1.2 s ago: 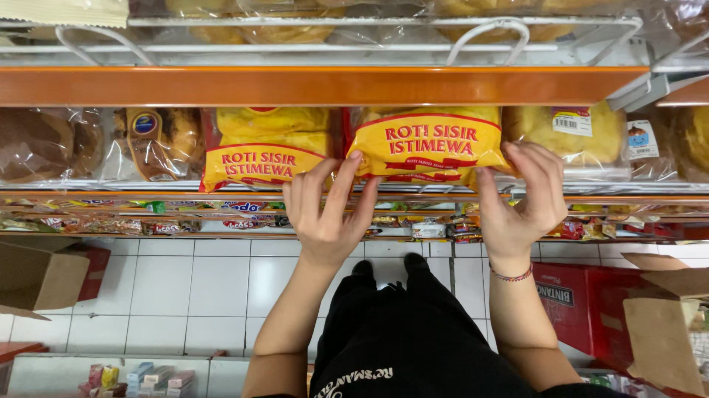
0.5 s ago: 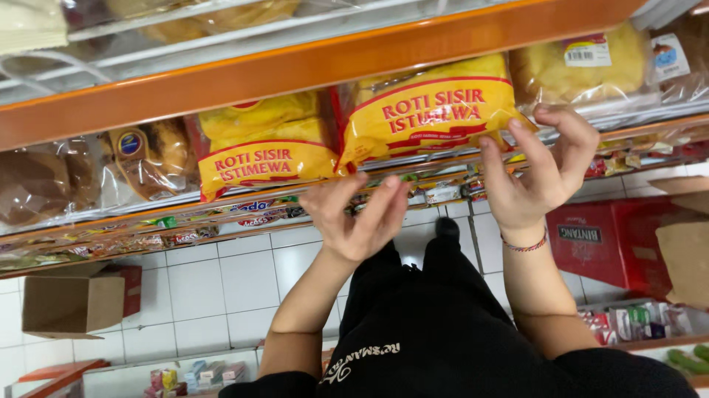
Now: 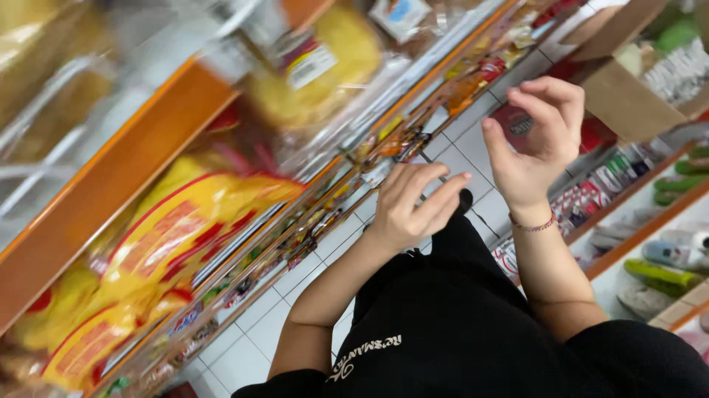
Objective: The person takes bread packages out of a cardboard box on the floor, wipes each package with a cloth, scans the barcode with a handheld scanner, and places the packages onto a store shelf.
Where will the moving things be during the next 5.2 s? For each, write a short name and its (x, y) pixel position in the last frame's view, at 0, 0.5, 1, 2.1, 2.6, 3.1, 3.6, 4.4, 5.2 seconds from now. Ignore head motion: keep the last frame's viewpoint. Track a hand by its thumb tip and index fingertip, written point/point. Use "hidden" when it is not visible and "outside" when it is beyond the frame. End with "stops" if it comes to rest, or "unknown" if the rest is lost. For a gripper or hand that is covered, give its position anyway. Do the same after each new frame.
white checkered cloth: (676, 71) (676, 71) (676, 71) (694, 69) (682, 66) hidden hidden outside hidden
clear Sobek Mini bread package: hidden hidden hidden (660, 61) (703, 21) outside outside (693, 49) outside
left hand: (452, 188)/(464, 176) (661, 107)/(686, 89) outside (650, 65)/(660, 59) (696, 21)/outside outside outside (696, 116)/(571, 41) outside
right hand: (485, 114)/(512, 94) outside outside outside (698, 69)/outside outside outside outside (294, 373)/(263, 336)

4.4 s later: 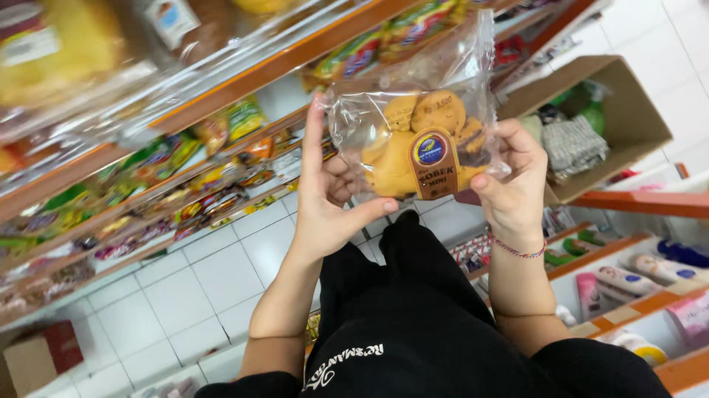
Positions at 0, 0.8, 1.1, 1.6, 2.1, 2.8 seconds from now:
clear Sobek Mini bread package: (419, 144) outside outside outside outside outside
left hand: (394, 205)/(313, 103) outside outside outside outside outside
right hand: (478, 179)/(484, 137) outside outside outside outside outside

